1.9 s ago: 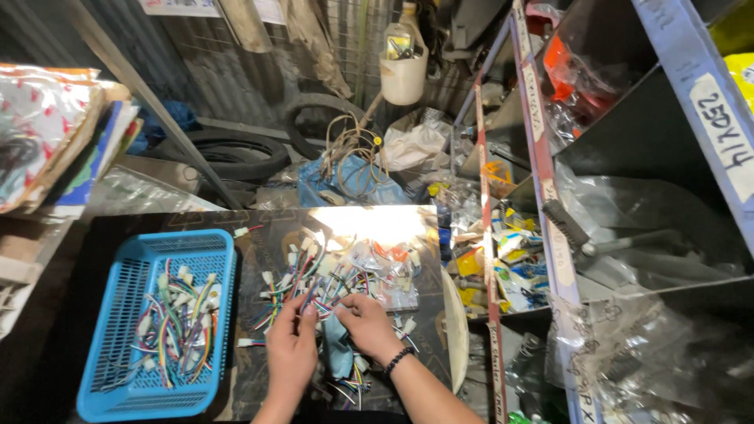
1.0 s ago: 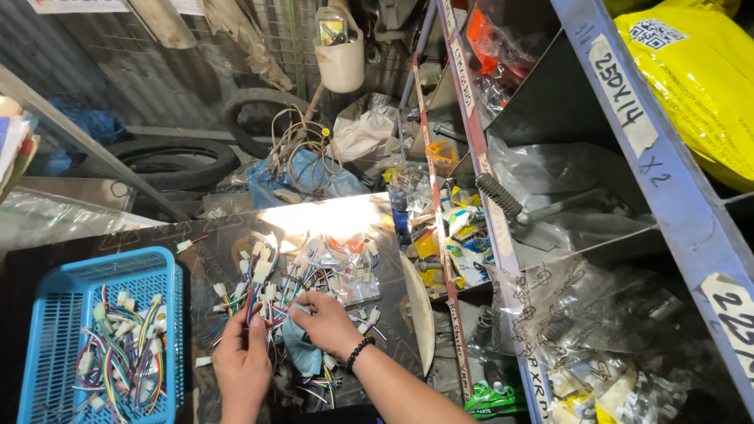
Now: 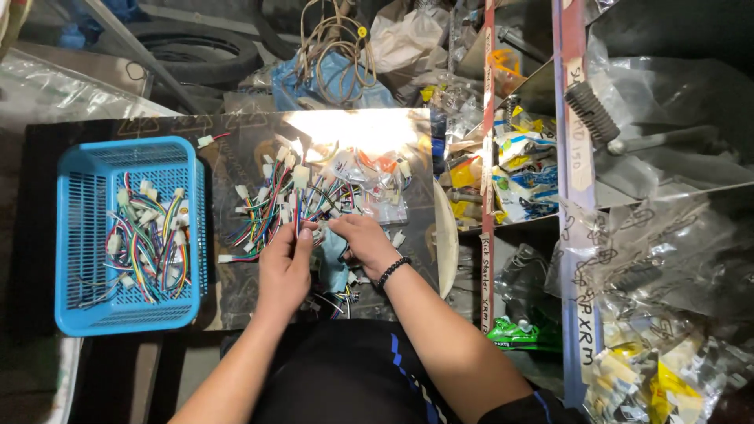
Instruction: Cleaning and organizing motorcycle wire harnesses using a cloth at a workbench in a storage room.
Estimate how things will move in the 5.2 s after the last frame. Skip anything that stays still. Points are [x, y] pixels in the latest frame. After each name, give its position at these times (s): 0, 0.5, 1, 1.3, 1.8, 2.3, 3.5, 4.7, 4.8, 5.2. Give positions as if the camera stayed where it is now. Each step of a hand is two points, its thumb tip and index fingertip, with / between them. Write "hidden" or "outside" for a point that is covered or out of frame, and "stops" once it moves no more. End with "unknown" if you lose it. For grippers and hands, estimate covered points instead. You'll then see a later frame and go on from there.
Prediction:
light blue cloth: [333, 261] [343, 267] [351, 279] [342, 283] [341, 279] [355, 274] [353, 267] [332, 240] [333, 242] [342, 242]
multicolored wire harness with white connector: [298, 206] [305, 207] [314, 216] [309, 219] [323, 216] [337, 219] [325, 222] [314, 230] [316, 232] [330, 232]
left hand: [307, 234]/[318, 228] [310, 233]/[326, 228] [311, 241]/[329, 238] [308, 243]/[325, 236] [318, 239]/[331, 233] [332, 243]/[345, 237] [327, 245]/[340, 226] [318, 245]/[329, 253] [320, 248]/[331, 256] [330, 254]/[340, 265]
right hand: [331, 222]/[332, 225] [335, 221]/[332, 228] [335, 228]/[332, 234] [327, 231]/[327, 236] [332, 226]/[333, 231] [354, 215]/[351, 224] [344, 217]/[342, 224] [325, 201]/[318, 199] [325, 202]/[321, 205] [338, 190]/[332, 217]

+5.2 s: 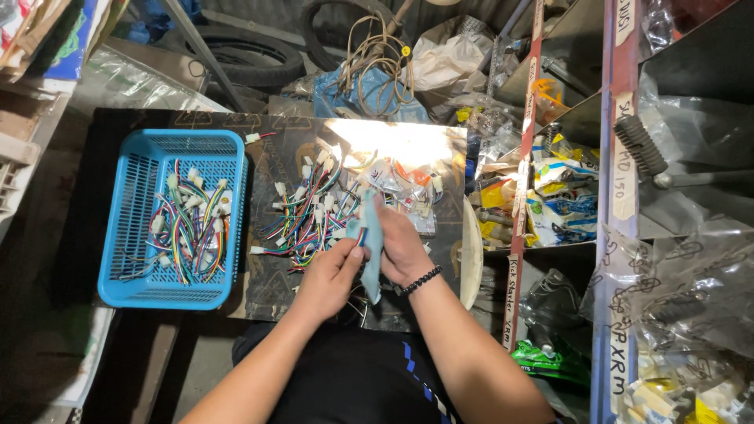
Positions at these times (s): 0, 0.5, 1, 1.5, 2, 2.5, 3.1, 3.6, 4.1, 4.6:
light blue cloth: [371, 244] [372, 250] [368, 234] [364, 234] [371, 232] [363, 234] [359, 264] [323, 248] [268, 238] [210, 202]
multicolored wire harness with white connector: [360, 233] [362, 230] [357, 244] [355, 245] [355, 241] [353, 242] [350, 233] [320, 213] [261, 206] [220, 208]
left hand: [358, 254]/[365, 267] [353, 251]/[361, 253] [346, 259]/[346, 267] [346, 267]/[346, 272] [339, 260]/[350, 248] [334, 259]/[342, 239] [334, 251]/[340, 233] [308, 236]/[309, 218] [245, 224]/[241, 205] [203, 222]/[189, 200]
right hand: [373, 193]/[364, 218] [376, 198]/[362, 216] [358, 217]/[372, 223] [354, 224]/[362, 224] [377, 199]/[380, 216] [356, 224]/[364, 230] [349, 235]/[347, 233] [311, 219]/[314, 223] [252, 216]/[256, 219] [203, 206]/[206, 212]

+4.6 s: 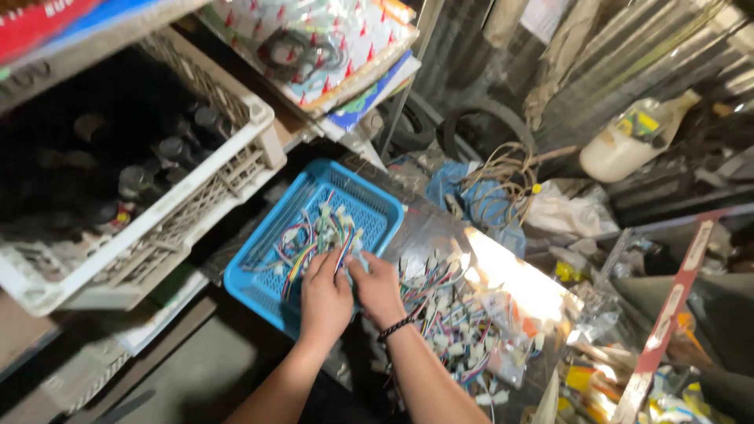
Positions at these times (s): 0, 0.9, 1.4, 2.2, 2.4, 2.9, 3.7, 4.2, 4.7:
light blue cloth: [357, 259] [417, 307] [454, 341] [463, 362] [466, 366] [482, 364] [472, 382] [462, 398] [466, 399]
multicolored wire harness with white connector: [343, 251] [295, 249] stops
plastic packet containing a wire harness: [507, 357] [507, 357] [507, 357] [507, 357] [507, 357] [508, 334] [492, 335] [471, 349] [454, 346]
left hand: [343, 274]/[343, 249] [408, 316]/[418, 293] [448, 346]/[463, 325] [471, 338]/[480, 316] [483, 341]/[488, 319] [486, 344]/[489, 327] [484, 336]/[460, 306] [465, 345]/[451, 346] [442, 345]/[446, 336]
right hand: [351, 261]/[347, 264] [419, 305]/[421, 297] [460, 336]/[465, 332] [495, 333]/[515, 340] [499, 334]/[516, 342] [505, 346]/[519, 349] [499, 358]/[492, 361] [481, 361]/[475, 365] [476, 365]/[466, 360]

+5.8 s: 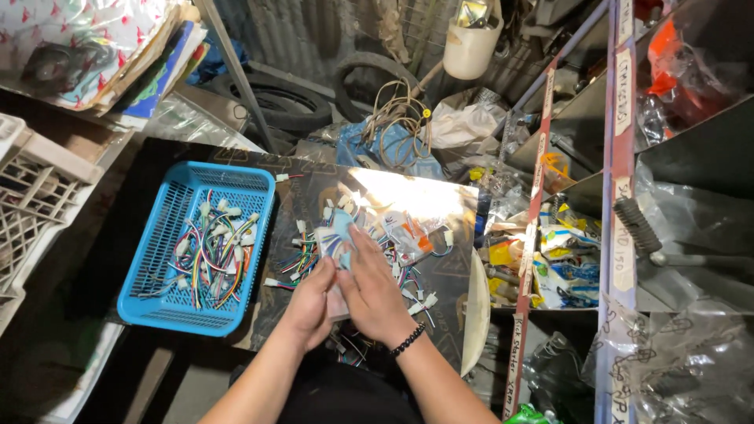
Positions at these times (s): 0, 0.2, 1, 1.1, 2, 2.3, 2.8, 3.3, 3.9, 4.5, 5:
light blue cloth: [343, 233] [332, 261] [326, 245] [320, 250] [327, 241] [346, 237] [335, 243] [322, 248] [332, 254] [347, 234] [337, 242]
plastic packet containing a wire harness: [332, 261] [319, 249] [344, 255] [335, 251] [342, 258] [339, 253] [340, 260] [332, 250] [330, 251] [345, 273] [344, 274]
left hand: [329, 260]/[352, 252] [308, 253]/[326, 250] [318, 252]/[350, 249] [311, 255]/[343, 256] [323, 259]/[358, 253] [330, 263]/[361, 254] [329, 261]/[362, 253] [307, 248]/[343, 239] [297, 241]/[337, 238] [343, 271]/[334, 237] [345, 290]/[359, 258]
right hand: [341, 273]/[342, 244] [324, 300]/[317, 265] [323, 292]/[323, 251] [325, 297]/[318, 264] [341, 285]/[330, 249] [345, 269]/[350, 233] [343, 278]/[334, 247] [326, 284]/[321, 250] [335, 281]/[320, 261] [351, 262]/[339, 235] [349, 267]/[329, 247]

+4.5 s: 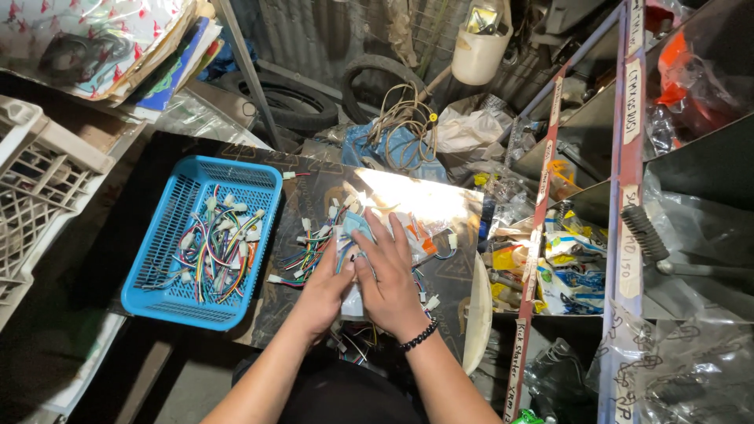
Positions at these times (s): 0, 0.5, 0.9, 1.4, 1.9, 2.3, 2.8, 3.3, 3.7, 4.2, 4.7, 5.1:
light blue cloth: [355, 231] [345, 239] [350, 235] [328, 280] [333, 286] [338, 285] [339, 272] [354, 266] [361, 262] [364, 257] [371, 271] [351, 282]
plastic packet containing a wire harness: [350, 271] [349, 272] [349, 273] [331, 254] [332, 256] [328, 255] [334, 254] [339, 262] stops
left hand: [348, 268]/[340, 234] [349, 288]/[364, 256] [348, 286]/[360, 244] [302, 240]/[332, 240] [300, 241]/[337, 238] [290, 237]/[328, 231] [305, 233]/[337, 225] [317, 244]/[334, 229] [323, 244]/[344, 234] [328, 249]/[346, 237] [319, 246]/[338, 230] [316, 249]/[334, 236]
right hand: [358, 259]/[347, 232] [356, 263]/[336, 243] [357, 266]/[338, 238] [338, 288]/[318, 292] [346, 280]/[325, 294] [350, 279]/[334, 296] [352, 270]/[335, 275] [359, 267]/[338, 237] [363, 265]/[349, 244] [360, 263]/[349, 238] [375, 259]/[367, 229] [349, 277]/[342, 290]

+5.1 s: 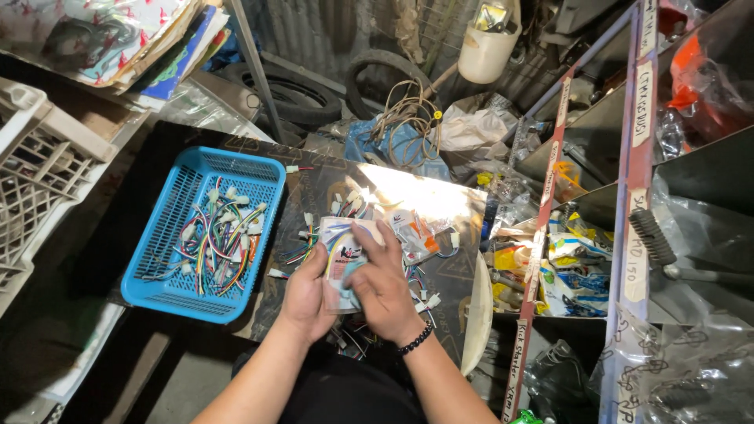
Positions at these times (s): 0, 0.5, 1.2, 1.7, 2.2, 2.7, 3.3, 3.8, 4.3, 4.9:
light blue cloth: [355, 278] [381, 305] [386, 305] [398, 267] [374, 292] [364, 302] [367, 303] [370, 279] [378, 264] [379, 254]
plastic packet containing a wire harness: [346, 261] [355, 261] [358, 265] [350, 259] [354, 257] [351, 258] [349, 258] [345, 259] [338, 265] [352, 282]
left hand: [320, 243]/[338, 232] [326, 246]/[337, 226] [358, 262]/[352, 238] [349, 262]/[343, 242] [355, 256]/[350, 236] [355, 260]/[350, 243] [355, 257]/[344, 236] [355, 245]/[337, 228] [321, 251]/[349, 242] [326, 248]/[365, 246]
right hand: [353, 273]/[345, 286] [385, 251]/[382, 245] [381, 243]/[380, 257] [422, 223]/[401, 236] [382, 247]/[376, 256] [376, 249]/[369, 273] [373, 253]/[364, 258] [358, 266]/[362, 269] [396, 236]/[376, 221] [359, 252]/[373, 270]

